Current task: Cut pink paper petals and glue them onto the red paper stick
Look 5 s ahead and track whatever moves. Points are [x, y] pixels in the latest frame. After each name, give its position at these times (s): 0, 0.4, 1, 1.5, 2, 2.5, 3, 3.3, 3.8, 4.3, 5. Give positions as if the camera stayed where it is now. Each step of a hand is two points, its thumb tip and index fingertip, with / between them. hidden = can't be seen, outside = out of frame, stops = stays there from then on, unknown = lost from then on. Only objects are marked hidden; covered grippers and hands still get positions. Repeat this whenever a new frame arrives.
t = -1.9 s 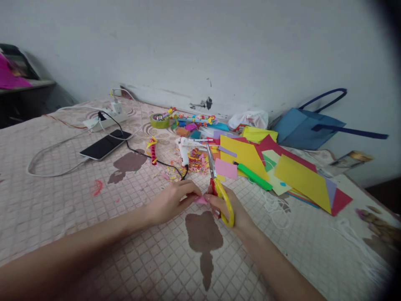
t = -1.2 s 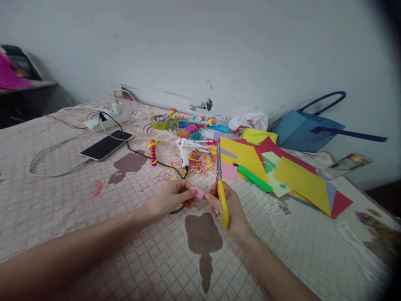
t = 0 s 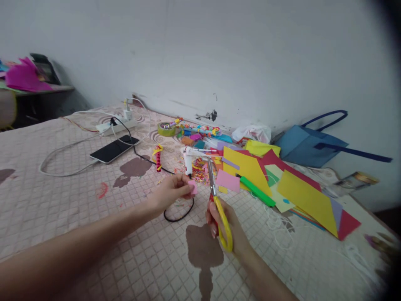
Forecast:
scissors with yellow and red handles: [217, 203] [208, 210] stops
small pink paper piece: [193, 187] [189, 178] [188, 177] stops
left hand: [198, 187]/[191, 189] [193, 175]/[188, 181] [191, 173]/[187, 181] [191, 174]/[188, 181] [190, 173]/[188, 180] stops
right hand: [207, 204]/[209, 214] [200, 214]/[208, 222] [198, 215]/[206, 223] [196, 219]/[205, 222] [196, 218]/[204, 223] [197, 217]/[205, 222] stops

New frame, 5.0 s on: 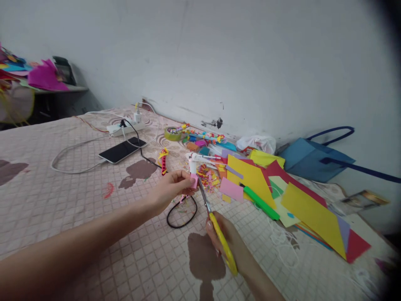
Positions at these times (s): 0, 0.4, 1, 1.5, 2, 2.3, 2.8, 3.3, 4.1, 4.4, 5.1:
scissors with yellow and red handles: [212, 219] [211, 219] [211, 218] [210, 219] [217, 211] [221, 208] [225, 204] [227, 203] [230, 205] stops
small pink paper piece: [194, 181] [194, 181] [193, 182] [193, 182] [195, 186] [196, 187] [199, 191] [210, 212] [208, 219] [209, 219] [211, 216]
left hand: [197, 179]/[192, 184] [197, 181]/[191, 185] [197, 181]/[192, 186] [197, 181]/[192, 185] [198, 185]/[193, 191] [199, 186]/[194, 191] [202, 192]/[196, 193] [208, 212]/[210, 215] [213, 217]/[204, 221] [213, 218]/[205, 220] [217, 207]/[208, 216]
right hand: [203, 223]/[210, 232] [202, 223]/[210, 232] [201, 223]/[208, 232] [200, 223]/[207, 231] [211, 213]/[212, 226] [217, 208]/[216, 222] [221, 205]/[217, 217] [220, 209]/[216, 220] [215, 212]/[219, 216] [213, 212]/[219, 215] [216, 211]/[222, 212]

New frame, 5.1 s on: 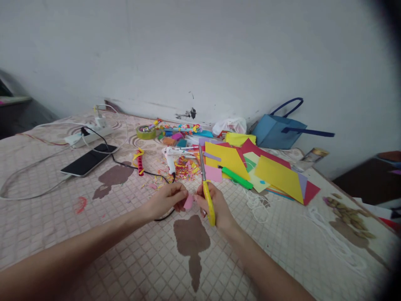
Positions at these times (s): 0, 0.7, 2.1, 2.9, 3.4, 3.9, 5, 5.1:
scissors with yellow and red handles: [206, 186] [203, 188] [189, 205] stops
small pink paper piece: [189, 201] [186, 203] [168, 174] [167, 174] stops
left hand: [192, 192]/[186, 202] [188, 200]/[182, 207] [169, 172]/[167, 178] [168, 172]/[166, 177] [169, 173]/[166, 178] [168, 172]/[166, 177] stops
right hand: [192, 196]/[199, 195] [189, 197]/[196, 197] [181, 210]/[188, 218] [180, 211]/[189, 218] [180, 212]/[190, 217] [182, 211]/[190, 216] [181, 211]/[187, 220] [183, 211]/[187, 220]

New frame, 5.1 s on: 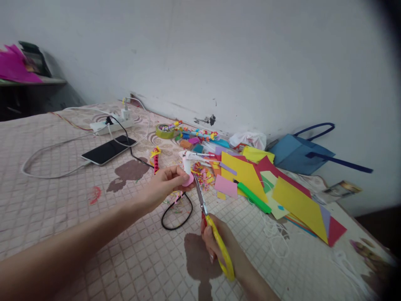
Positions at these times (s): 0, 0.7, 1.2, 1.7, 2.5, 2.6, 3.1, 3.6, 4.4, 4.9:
scissors with yellow and red handles: [207, 219] [207, 220] [207, 219] [211, 216] [208, 219] [208, 219] [209, 220] [208, 220] [216, 213] [225, 204]
small pink paper piece: [189, 180] [188, 181] [188, 180] [191, 183] [191, 183] [191, 184] [191, 183] [191, 183] [195, 194] [201, 219]
left hand: [192, 177]/[187, 182] [192, 178]/[186, 182] [191, 178]/[186, 182] [193, 184]/[191, 186] [194, 182]/[189, 186] [195, 182]/[189, 186] [194, 181]/[189, 186] [193, 181]/[189, 185] [199, 194]/[194, 197] [204, 218]/[204, 211]
right hand: [202, 226]/[203, 236] [199, 225]/[208, 235] [199, 225]/[205, 235] [206, 221]/[207, 232] [201, 224]/[206, 234] [200, 224]/[207, 234] [201, 225]/[208, 234] [198, 225]/[209, 235] [214, 215]/[207, 226] [209, 215]/[212, 216]

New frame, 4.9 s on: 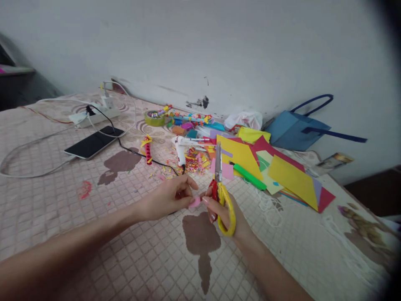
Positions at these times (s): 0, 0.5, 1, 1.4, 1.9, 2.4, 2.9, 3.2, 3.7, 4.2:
scissors with yellow and red handles: [219, 186] [222, 187] [222, 187] [207, 198] [204, 202] stops
small pink paper piece: [195, 201] [197, 195] [196, 189] [184, 165] [181, 164] [181, 164] [180, 164] stops
left hand: [198, 200]/[199, 194] [202, 197]/[198, 195] [198, 189]/[192, 193] [184, 166]/[181, 170] [182, 165]/[181, 171] [183, 166]/[181, 172] [182, 165]/[180, 170] [181, 162]/[179, 168] stops
right hand: [204, 197]/[207, 198] [204, 196]/[210, 196] [209, 192]/[209, 199] [198, 204]/[201, 211] [195, 208]/[201, 213] [195, 208]/[201, 212] [195, 208]/[202, 214] stops

